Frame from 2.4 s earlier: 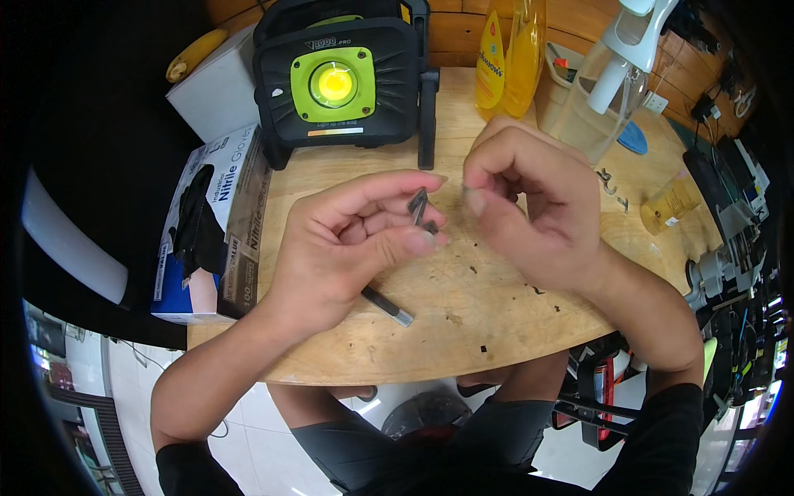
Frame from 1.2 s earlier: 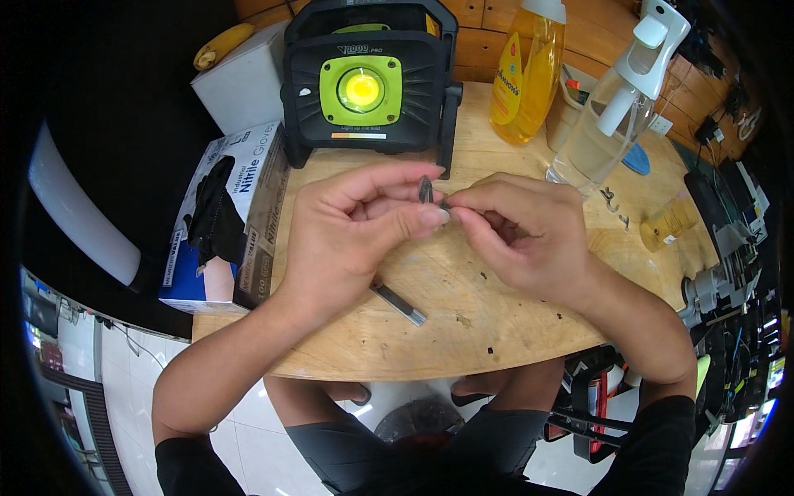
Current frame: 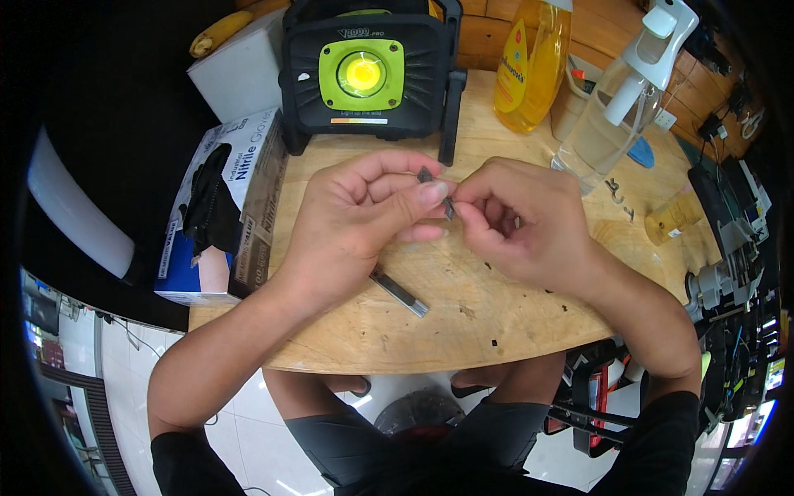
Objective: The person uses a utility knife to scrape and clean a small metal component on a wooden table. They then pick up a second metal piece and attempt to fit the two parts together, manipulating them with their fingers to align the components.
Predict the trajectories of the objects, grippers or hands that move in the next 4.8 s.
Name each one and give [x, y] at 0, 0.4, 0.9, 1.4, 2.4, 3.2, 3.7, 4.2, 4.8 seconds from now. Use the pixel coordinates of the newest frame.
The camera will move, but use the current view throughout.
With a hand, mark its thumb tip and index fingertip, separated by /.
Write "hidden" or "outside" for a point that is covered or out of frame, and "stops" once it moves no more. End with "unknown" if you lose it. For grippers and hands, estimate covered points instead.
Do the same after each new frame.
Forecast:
small gray metal component: [437, 192] [440, 187] [436, 171] [333, 261] [368, 275] stops
utility knife: [396, 290] [396, 290] [396, 290] [375, 281] [442, 236] [435, 251] stops
left hand: [430, 184]/[436, 165] [429, 178]/[436, 163] [418, 172]/[420, 157] [318, 274]/[315, 254] [350, 290]/[353, 274] [346, 293]/[353, 280] stops
right hand: [464, 216]/[470, 204] [465, 201]/[476, 195] [473, 177]/[474, 177] [408, 295]/[412, 280] [495, 238]/[495, 224] [491, 245]/[475, 236] [486, 242]/[473, 233] stops

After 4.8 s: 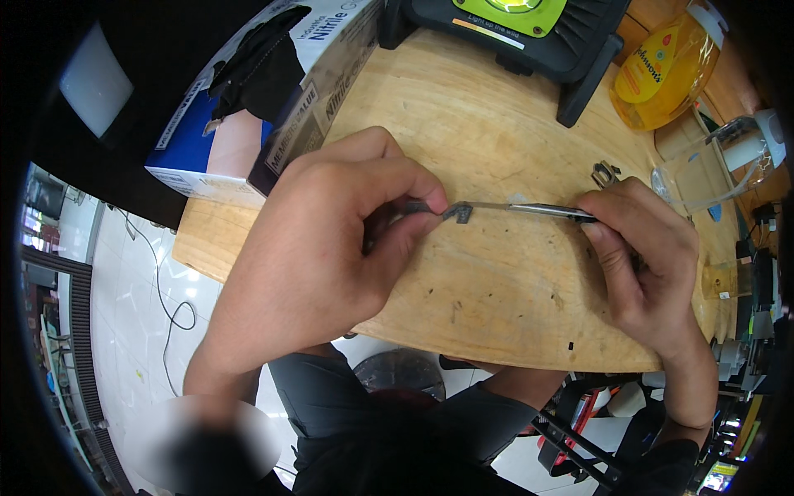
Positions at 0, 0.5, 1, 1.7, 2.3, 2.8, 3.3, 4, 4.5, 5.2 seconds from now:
utility knife: [553, 211] [552, 210] [551, 209] [554, 217] [547, 225] [543, 226] [552, 227] [550, 231] [562, 226] [559, 227]
left hand: [409, 224]/[424, 210] [412, 224]/[427, 209] [408, 225]/[425, 210] [407, 225]/[433, 205] [418, 234]/[439, 212] [416, 227]/[436, 205] [419, 228]/[439, 210] stops
right hand: [595, 225]/[587, 209] [590, 223]/[584, 206] [590, 223]/[584, 206] [595, 235]/[585, 218] [588, 245]/[580, 223] [578, 245]/[569, 224] [589, 242]/[582, 223] [595, 243]/[587, 221] [603, 242]/[594, 217] [594, 246]/[585, 224]

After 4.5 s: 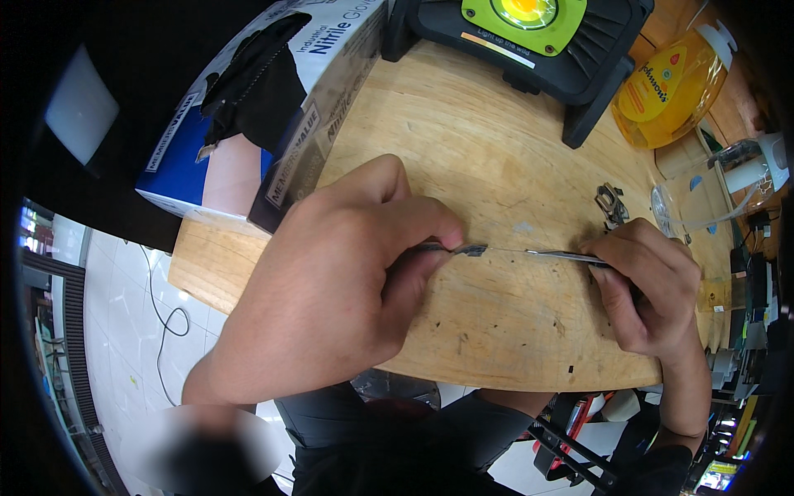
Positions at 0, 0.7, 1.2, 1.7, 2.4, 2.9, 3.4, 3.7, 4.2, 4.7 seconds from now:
utility knife: [567, 255] [564, 256] [551, 257] [549, 263] [568, 259] [566, 256] [561, 251] [556, 256] [561, 259] [553, 270]
right hand: [606, 267]/[599, 245] [596, 271]/[589, 250] [586, 272]/[577, 250] [590, 269]/[582, 247] [601, 274]/[592, 250] [601, 270]/[592, 249] [592, 270]/[584, 253] [585, 279]/[584, 255] [594, 273]/[586, 256] [589, 273]/[589, 259]

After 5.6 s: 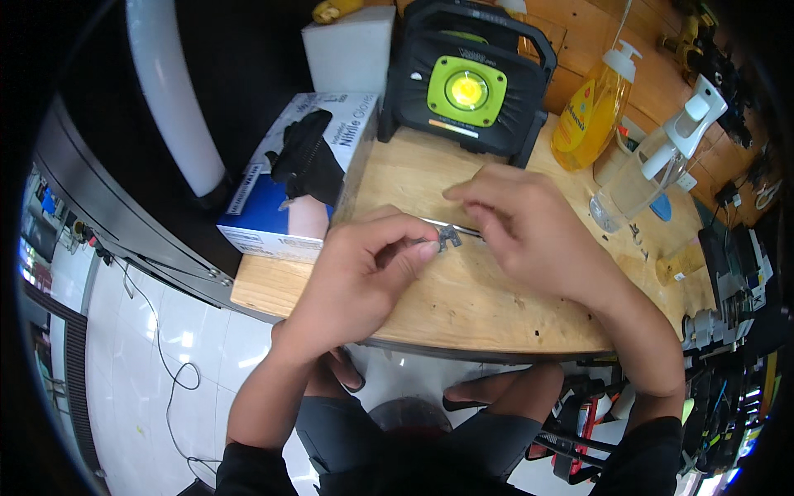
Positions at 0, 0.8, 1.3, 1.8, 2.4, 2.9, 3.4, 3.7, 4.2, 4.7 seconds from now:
small gray metal component: [445, 237] [427, 244] [416, 241] [436, 223] [448, 236] [450, 236] [441, 224] [441, 244] [440, 253] [445, 230]
left hand: [431, 252]/[430, 244] [426, 257]/[423, 261] [425, 248]/[417, 255] [431, 242]/[422, 249] [435, 248]/[428, 256] [438, 259]/[437, 226] [408, 242]/[410, 262] [424, 238]/[420, 242] [418, 250]/[416, 247] [428, 245]/[430, 232]
right hand: [482, 220]/[460, 198] [457, 257]/[458, 243] [444, 260]/[450, 247] [583, 183]/[589, 186] [461, 236]/[468, 248] [462, 220]/[468, 252] [463, 222]/[450, 232] [459, 239]/[439, 245] [459, 246]/[446, 258] [458, 229]/[447, 242]

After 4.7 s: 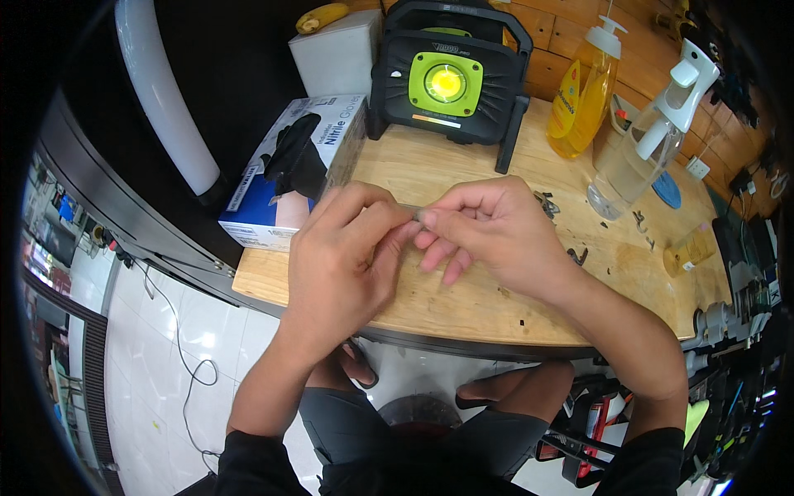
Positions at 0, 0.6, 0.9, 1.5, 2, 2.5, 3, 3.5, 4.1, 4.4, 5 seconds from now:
small gray metal component: [418, 217] [425, 221] [424, 210] [435, 187] [442, 191] [440, 187] [451, 189] [449, 192] [448, 176] [452, 196] [459, 232]
left hand: [403, 232]/[402, 218] [405, 222]/[411, 217] [405, 215]/[407, 208] [423, 192]/[420, 177] [426, 197]/[424, 193] [418, 195]/[423, 178] [431, 204]/[434, 193] [428, 194]/[436, 177] [426, 206]/[439, 189] [436, 230]/[450, 208] [440, 245]/[439, 221]
right hand: [429, 215]/[422, 229] [431, 205]/[423, 225] [433, 197]/[423, 215] [446, 178]/[437, 194] [450, 181]/[439, 197] [454, 179]/[439, 190] [454, 178]/[445, 193] [463, 177]/[422, 159] [475, 168]/[452, 148] [454, 184]/[437, 197] [449, 197]/[435, 204]

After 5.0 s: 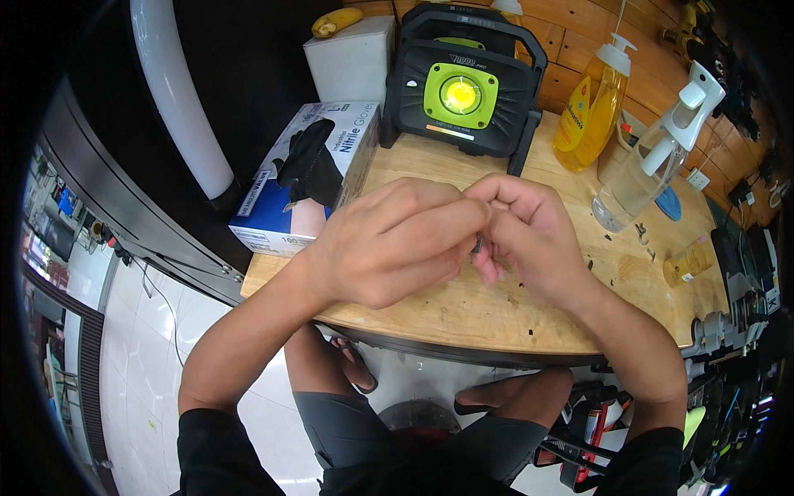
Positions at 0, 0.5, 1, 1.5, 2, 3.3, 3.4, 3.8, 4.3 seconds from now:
small gray metal component: [478, 244] [481, 217] [468, 191] [463, 196] [474, 195] [468, 216] [468, 216] [469, 209] [470, 206]
left hand: [459, 256]/[460, 233] [451, 226]/[460, 212] [448, 204]/[454, 181] [438, 218]/[444, 203] [457, 225]/[450, 215] [446, 226]/[450, 214] [444, 226]/[451, 214] [444, 229]/[458, 205] [444, 224]/[453, 204]
right hand: [469, 210]/[454, 216] [479, 200]/[464, 196] [485, 186]/[475, 182] [473, 187]/[467, 189] [482, 187]/[474, 188] [483, 202]/[471, 209] [483, 202]/[472, 209] [483, 199]/[476, 203] [485, 196]/[476, 199]

